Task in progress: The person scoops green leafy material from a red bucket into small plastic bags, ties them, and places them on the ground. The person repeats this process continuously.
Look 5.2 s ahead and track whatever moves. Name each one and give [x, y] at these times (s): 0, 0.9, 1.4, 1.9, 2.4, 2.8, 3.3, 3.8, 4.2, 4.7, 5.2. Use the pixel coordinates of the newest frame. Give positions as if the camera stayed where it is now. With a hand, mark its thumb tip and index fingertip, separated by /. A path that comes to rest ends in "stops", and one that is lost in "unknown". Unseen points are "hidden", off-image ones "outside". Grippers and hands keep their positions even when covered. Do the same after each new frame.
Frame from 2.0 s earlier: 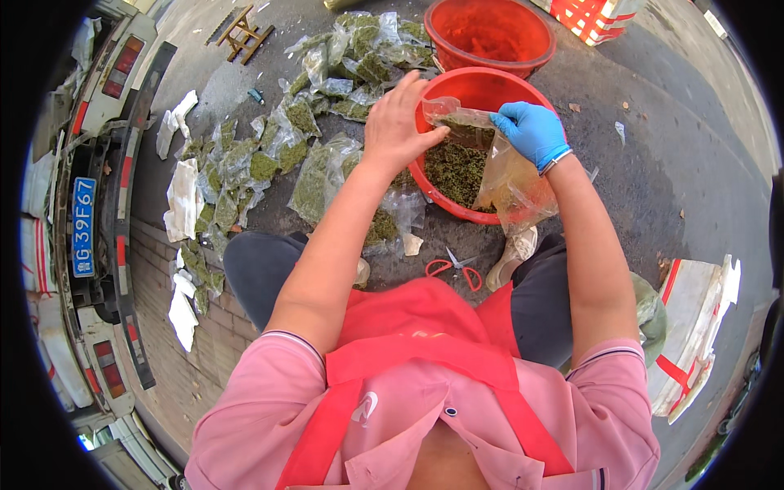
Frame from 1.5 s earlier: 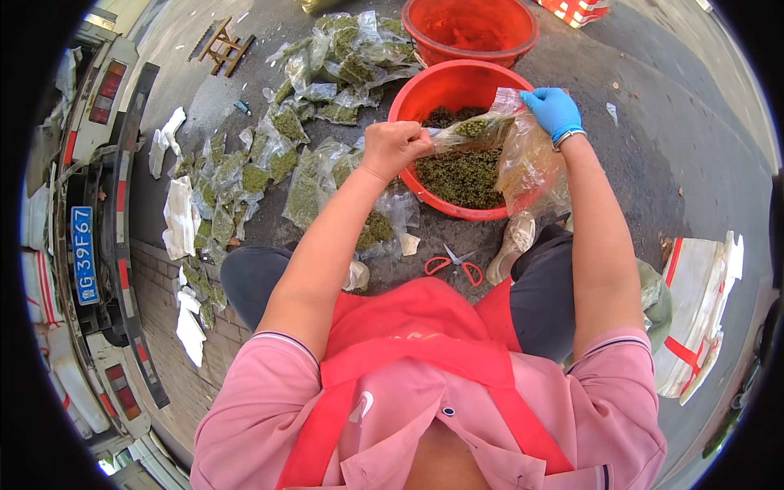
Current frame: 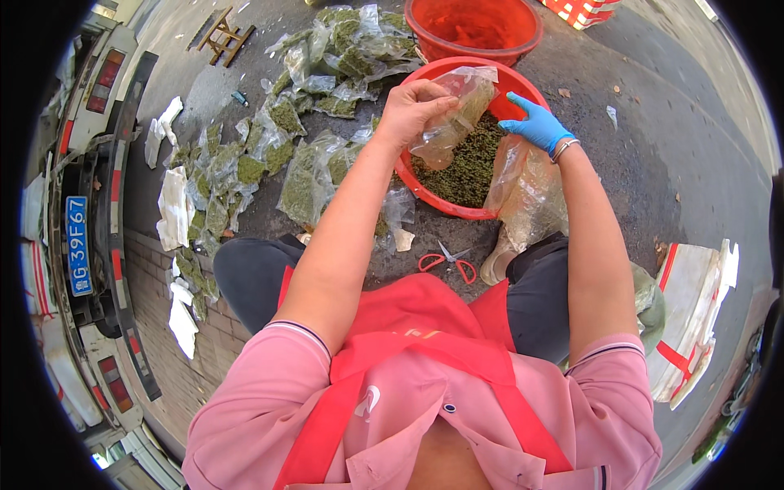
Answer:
bunch of empty clear plastic bags: [529, 190] [509, 163] [520, 166] [479, 191] [682, 249] [597, 300] [602, 300] hidden hidden hidden hidden
clear bag of green sprigs: [456, 113] [457, 107] [461, 107] [464, 81] [744, 270] hidden hidden hidden hidden hidden hidden
green woven sack: [648, 306] [648, 306] [648, 306] [648, 306] [648, 306] [648, 306] [613, 297] [641, 272] [609, 307] [633, 308] [633, 308]
clear bag of green sprigs: [303, 184] [303, 184] [303, 184] [303, 184] [303, 184] [303, 184] [303, 184] [303, 184] [303, 184] [300, 188] [325, 129]
left hand: [453, 103]/[448, 103] [419, 101]/[419, 100] [419, 105]/[421, 106] [452, 81]/[458, 87] [425, 124]/[427, 118] [533, 185]/[530, 173] [589, 287]/[587, 274] [634, 294]/[631, 282] [580, 201]/[581, 193] [329, 208]/[317, 210] [321, 144]/[323, 149]
right hand: [501, 125]/[508, 94] [512, 92]/[510, 92] [517, 101]/[517, 93] [449, 136]/[460, 89] [726, 260]/[726, 257] [585, 315]/[593, 317] [568, 315]/[585, 308] [594, 267]/[603, 265] [612, 283]/[616, 283] [641, 188]/[637, 182] [390, 143]/[383, 93]

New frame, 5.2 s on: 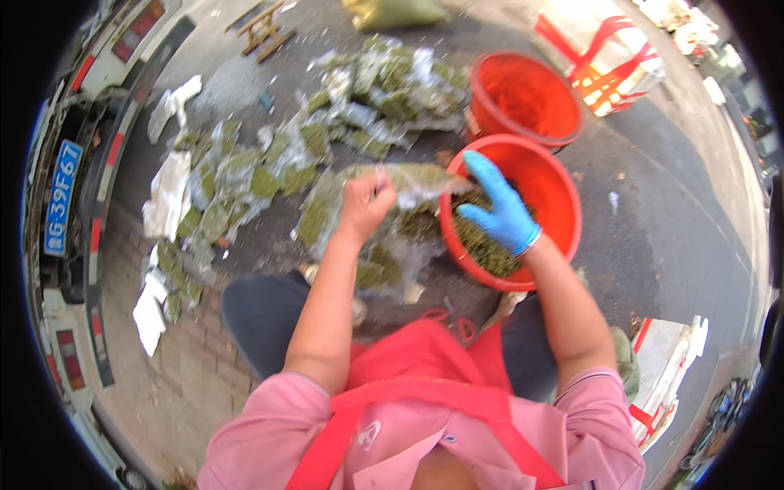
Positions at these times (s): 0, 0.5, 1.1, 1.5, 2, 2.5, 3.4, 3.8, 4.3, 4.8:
clear bag of green sprigs: [410, 184] [510, 294] [542, 261] [536, 238] [524, 230] [538, 203] [549, 251] [555, 240] [527, 226] [490, 206]
left hand: [388, 192]/[388, 197] [500, 227]/[498, 221] [513, 228]/[496, 231] [496, 204]/[479, 214] [463, 177]/[464, 196] [487, 157]/[495, 162] [502, 255]/[505, 238] [494, 243]/[498, 233] [346, 218]/[340, 216] [346, 234]/[333, 230]
right hand: [464, 214]/[470, 164] [504, 230]/[502, 224] [520, 212]/[513, 206] [551, 199]/[546, 205] [588, 210]/[584, 203] [506, 234]/[515, 228] [535, 206]/[530, 218] [540, 200]/[537, 197] [548, 200]/[552, 197] [537, 190]/[536, 177]

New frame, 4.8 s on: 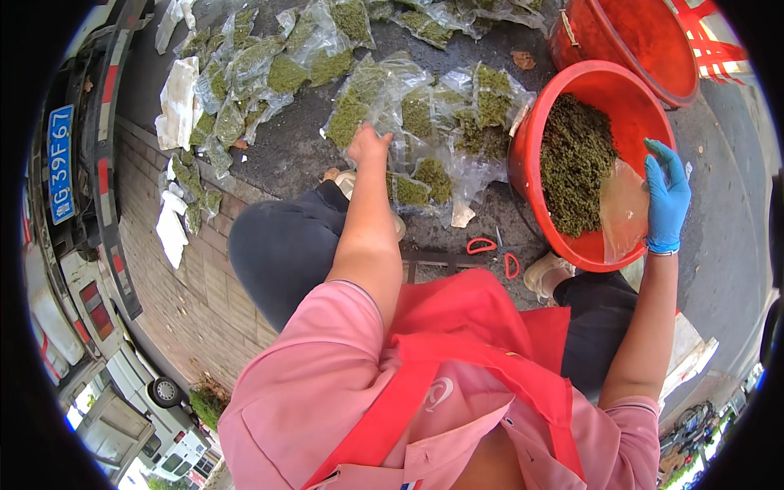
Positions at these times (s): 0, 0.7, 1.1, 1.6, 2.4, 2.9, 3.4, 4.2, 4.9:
clear bag of green sprigs: [625, 208] [614, 252] [595, 258] [615, 266] [611, 224] [630, 216] [613, 270] [647, 257] [646, 248]
clear bag of green sprigs: [358, 108] [607, 110] [675, 192] [631, 239] [605, 192] [608, 186] [634, 194] [649, 200] [647, 188]
left hand: [387, 137]/[371, 130] [551, 65]/[560, 67] [620, 157]/[608, 159] [587, 189]/[588, 185] [547, 118]/[523, 133] [564, 118]/[558, 134] [605, 96]/[614, 114] [448, 105]/[450, 105] [484, 137]/[489, 101]
right hand: [651, 164]/[653, 146] [610, 171]/[645, 123] [632, 187]/[624, 182] [631, 212]/[647, 185] [651, 180]/[643, 181] [677, 183]/[674, 169] [636, 203]/[641, 193] [672, 189]/[667, 186] [659, 198]/[662, 196]

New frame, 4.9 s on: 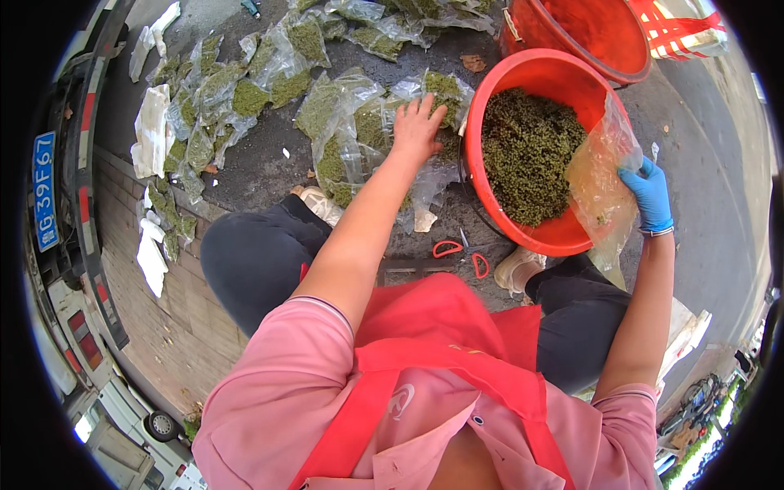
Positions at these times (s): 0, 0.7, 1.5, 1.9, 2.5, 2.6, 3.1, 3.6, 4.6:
clear bag of green sprigs: [610, 227] [582, 207] [612, 224] [604, 222] [583, 208] [579, 209] [582, 195] [589, 214] [596, 224]
clear bag of green sprigs: [600, 165] [578, 150] [613, 200] [601, 202] hidden hidden hidden [571, 168] [589, 168]
clear bag of green sprigs: [443, 100] [422, 44] [560, 139] [556, 173] [555, 168] [551, 168] [519, 165] [510, 167] [529, 133]
left hand: [437, 142]/[439, 107] [386, 68]/[387, 58] [518, 168]/[516, 130] [584, 179]/[564, 174] [552, 182]/[528, 186] [541, 179]/[521, 182] [444, 153]/[427, 167] [505, 128]/[490, 112] [512, 110]/[513, 117]
right hand: [617, 175]/[620, 173] [604, 150]/[598, 139] [629, 146]/[621, 141] [607, 149]/[606, 143] [606, 142]/[603, 146] [601, 143]/[600, 148] [624, 141]/[623, 148] [603, 137]/[597, 141] [614, 135]/[605, 141]

